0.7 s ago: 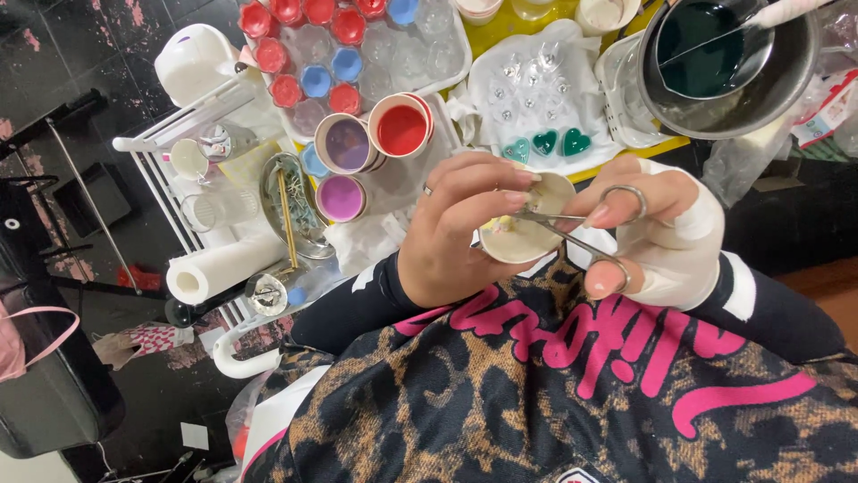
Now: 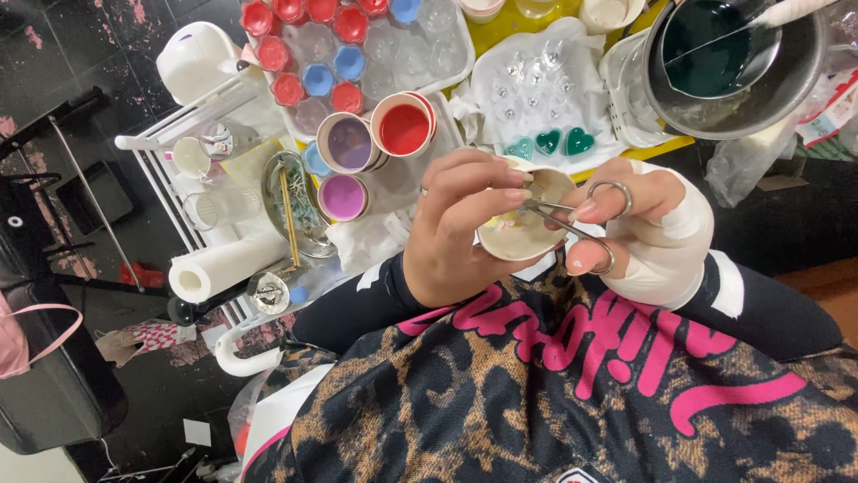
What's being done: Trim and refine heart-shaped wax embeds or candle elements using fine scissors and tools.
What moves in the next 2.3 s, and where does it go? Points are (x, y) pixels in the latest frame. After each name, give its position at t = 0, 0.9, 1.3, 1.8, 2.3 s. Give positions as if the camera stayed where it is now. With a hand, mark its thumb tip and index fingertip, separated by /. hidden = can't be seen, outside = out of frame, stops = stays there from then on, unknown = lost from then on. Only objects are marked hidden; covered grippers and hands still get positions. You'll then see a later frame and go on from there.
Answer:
paper cup with wax scraps: (523, 223) (505, 195) (468, 197) (410, 177) (411, 168)
small metal scissors: (566, 219) (605, 211) (637, 177) (642, 159) (672, 151)
left hand: (555, 236)/(516, 196) (536, 224)/(494, 153) (489, 219)/(459, 172) (439, 178)/(399, 169) (447, 188)/(437, 184)
right hand: (574, 264)/(594, 216) (656, 265)/(653, 224) (704, 209)/(686, 169) (711, 182)/(687, 150) (754, 179)/(727, 133)

